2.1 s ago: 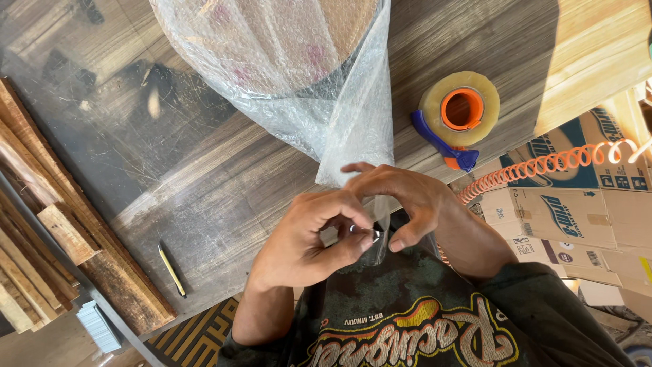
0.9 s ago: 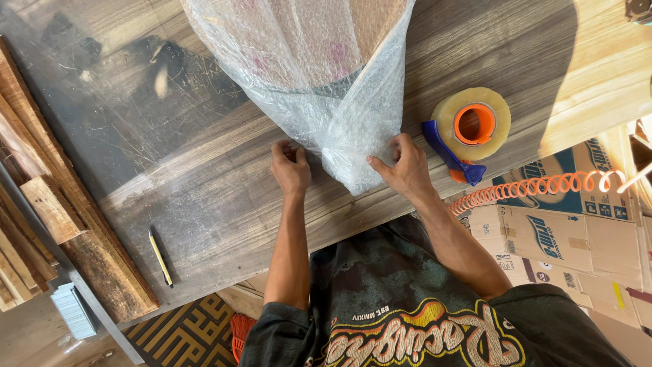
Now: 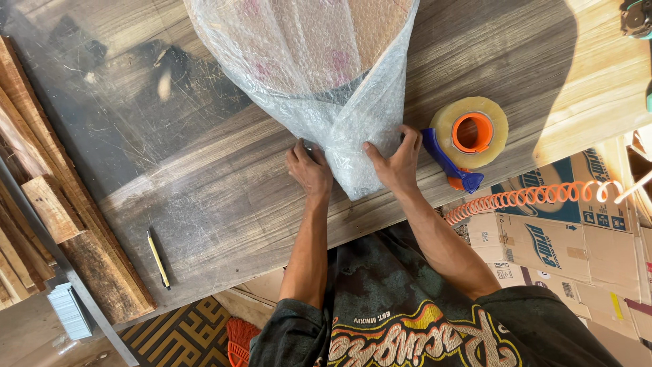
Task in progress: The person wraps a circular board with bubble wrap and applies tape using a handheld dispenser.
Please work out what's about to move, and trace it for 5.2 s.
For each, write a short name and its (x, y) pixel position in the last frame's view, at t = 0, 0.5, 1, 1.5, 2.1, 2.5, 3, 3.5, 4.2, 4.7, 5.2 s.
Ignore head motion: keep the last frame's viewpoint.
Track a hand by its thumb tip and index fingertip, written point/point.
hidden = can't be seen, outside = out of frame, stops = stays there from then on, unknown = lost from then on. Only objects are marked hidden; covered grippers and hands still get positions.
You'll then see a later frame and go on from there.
orange and blue tape dispenser: (466, 139) (466, 139) (466, 139) (469, 140) (440, 150) (435, 155) (441, 175) (481, 171) (442, 171) (446, 168) (461, 175)
left hand: (314, 146)/(302, 141) (322, 148)/(303, 134) (341, 143)/(318, 148) (337, 133)/(322, 140) (393, 191)/(373, 171) (394, 198)/(399, 195) (393, 197)/(400, 201) (316, 198)/(321, 206) (313, 161)/(302, 154) (391, 180)/(392, 149) (386, 181)/(389, 157)
right hand: (365, 145)/(396, 130) (365, 140)/(402, 113) (347, 158)/(379, 129) (423, 152)/(455, 125) (431, 144)/(440, 135) (441, 136)/(443, 137) (456, 157)/(448, 157) (494, 160)/(491, 161) (437, 170)/(453, 167) (432, 169)/(451, 168) (478, 170)/(483, 166)

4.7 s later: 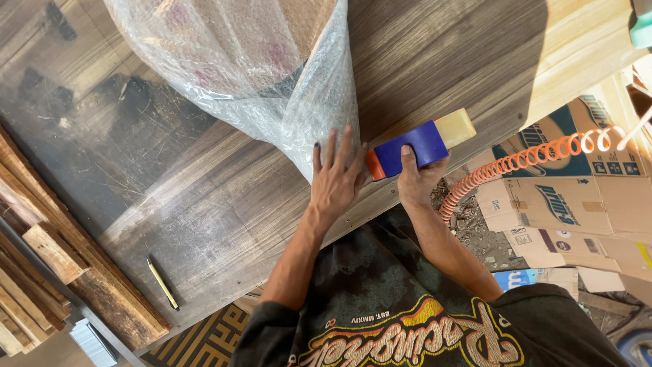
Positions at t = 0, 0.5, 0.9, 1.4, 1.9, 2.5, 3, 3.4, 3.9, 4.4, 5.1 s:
bubble-wrapped circular board: (250, 59) (244, 59) (244, 58) (239, 38) (240, 35) (237, 32) (236, 37) (236, 43) (240, 44) (242, 46) (253, 51)
orange and blue tape dispenser: (420, 145) (439, 149) (463, 141) (451, 129) (441, 115) stops
left hand: (367, 168)/(361, 136) (364, 169)/(363, 144) (364, 166)/(362, 143) (388, 156)/(381, 156) (389, 155)/(381, 162) (388, 157)/(384, 162) (355, 171)/(352, 137) (354, 172)/(353, 139) (354, 175)/(340, 136) (331, 173)/(315, 131) (346, 181)/(277, 157)
right hand: (407, 149)/(426, 144) (453, 141)/(459, 135) (463, 132)/(481, 130) (414, 137)/(448, 134) (396, 128)/(433, 122) (393, 160)/(402, 141) (388, 160)/(392, 147) (374, 159)/(379, 152) (365, 158)/(363, 152) (340, 170)/(349, 153) (316, 165)/(324, 153)

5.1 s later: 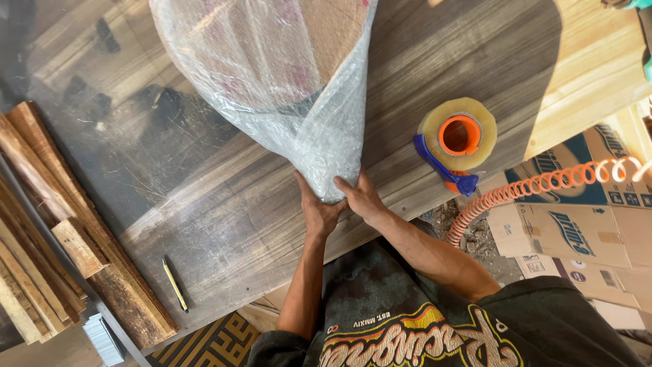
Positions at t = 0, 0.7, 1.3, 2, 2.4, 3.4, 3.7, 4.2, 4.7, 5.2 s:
bubble-wrapped circular board: (277, 66) (282, 59) (275, 42) (277, 45) (284, 41) (312, 75) (306, 86) (301, 75) (295, 70) (295, 70)
orange and blue tape dispenser: (455, 141) (455, 141) (455, 141) (455, 141) (458, 130) (418, 100) (399, 121) (405, 133) (404, 144) (391, 153)
left hand: (357, 193)/(292, 166) (319, 204)/(317, 201) (329, 190)/(299, 172) (365, 192)/(335, 167) (388, 159)/(352, 135) (302, 200)/(248, 162) (333, 177)/(291, 133) (343, 144)/(313, 112) (343, 169)/(334, 156) (344, 163)/(357, 175)
right hand: (329, 176)/(338, 165) (382, 155)/(391, 137) (336, 206)/(333, 173) (360, 194)/(338, 155) (419, 164)/(428, 122) (412, 88)/(426, 64) (403, 107)/(419, 100) (411, 120)/(423, 108) (417, 132)/(423, 127) (397, 145)/(441, 102)

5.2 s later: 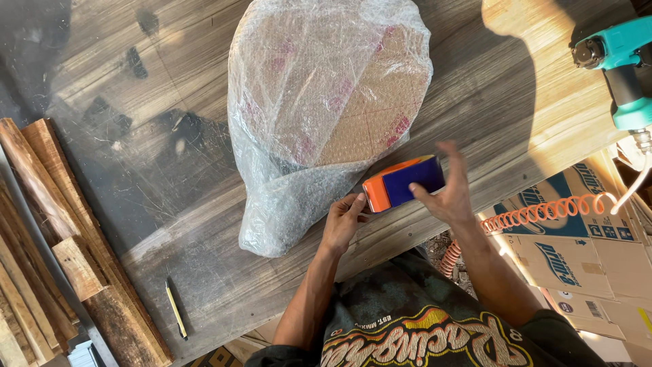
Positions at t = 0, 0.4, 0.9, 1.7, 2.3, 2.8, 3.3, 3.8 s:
bubble-wrapped circular board: (321, 107) (321, 107) (321, 107) (321, 107) (321, 104) (324, 104) (337, 87) (344, 86)
orange and blue tape dispenser: (404, 183) (399, 201) (438, 180) (434, 156) (432, 152) (432, 150) (442, 149) (467, 140)
left hand: (362, 191)/(373, 202) (354, 205)/(362, 218) (231, 194)/(241, 196) (249, 174)/(248, 172) (254, 169)/(218, 160) (367, 145)/(353, 121) (386, 135)/(361, 110) (395, 131)/(359, 111)
right hand: (410, 176)/(451, 140) (391, 213)/(385, 186) (428, 185)/(429, 162) (417, 164)/(432, 136) (412, 158)/(432, 132) (412, 158)/(429, 131) (417, 168)/(419, 139) (454, 167)/(439, 135)

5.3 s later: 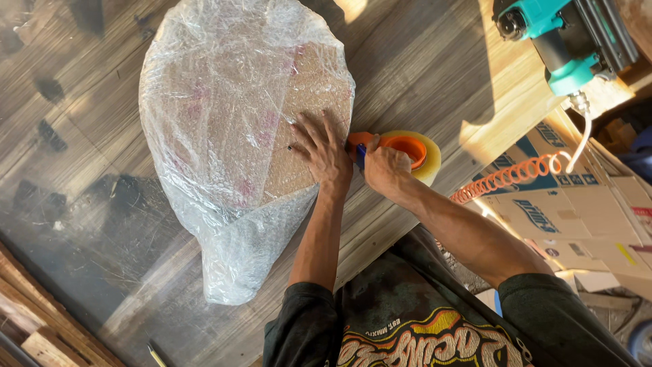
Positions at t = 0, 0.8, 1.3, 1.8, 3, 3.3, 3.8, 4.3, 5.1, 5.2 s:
bubble-wrapped circular board: (244, 131) (241, 134) (243, 132) (259, 128) (271, 169) stops
orange and blue tape dispenser: (399, 156) (405, 160) (412, 120) stops
left hand: (336, 146)/(324, 111) (338, 147)/(323, 114) (341, 143)/(322, 114) (349, 141)/(323, 112) (390, 179)/(358, 167) (396, 185)/(359, 167) (397, 189)/(359, 170) unknown
right hand: (369, 170)/(377, 144) (377, 148)/(396, 142) (383, 141)/(399, 109) (389, 154)/(397, 112) (407, 162)/(389, 124) (408, 164)/(392, 122) (408, 171)/(393, 127) stops

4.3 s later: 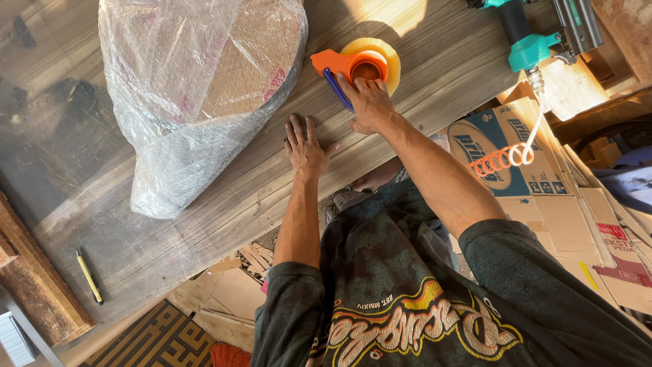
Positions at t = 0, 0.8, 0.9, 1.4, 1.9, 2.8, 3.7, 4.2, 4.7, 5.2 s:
bubble-wrapped circular board: (199, 76) (199, 76) (199, 76) (199, 76) (199, 76) (200, 56) (207, 65) stops
orange and blue tape dispenser: (360, 71) (360, 71) (360, 71) (360, 71) (360, 71) (359, 73) (322, 70) stops
right hand: (353, 125)/(339, 74) (351, 127)/(339, 76) (350, 127)/(338, 76) (350, 127)/(337, 76) (349, 124)/(337, 75) (349, 113)/(338, 76) (314, 106)/(313, 68) stops

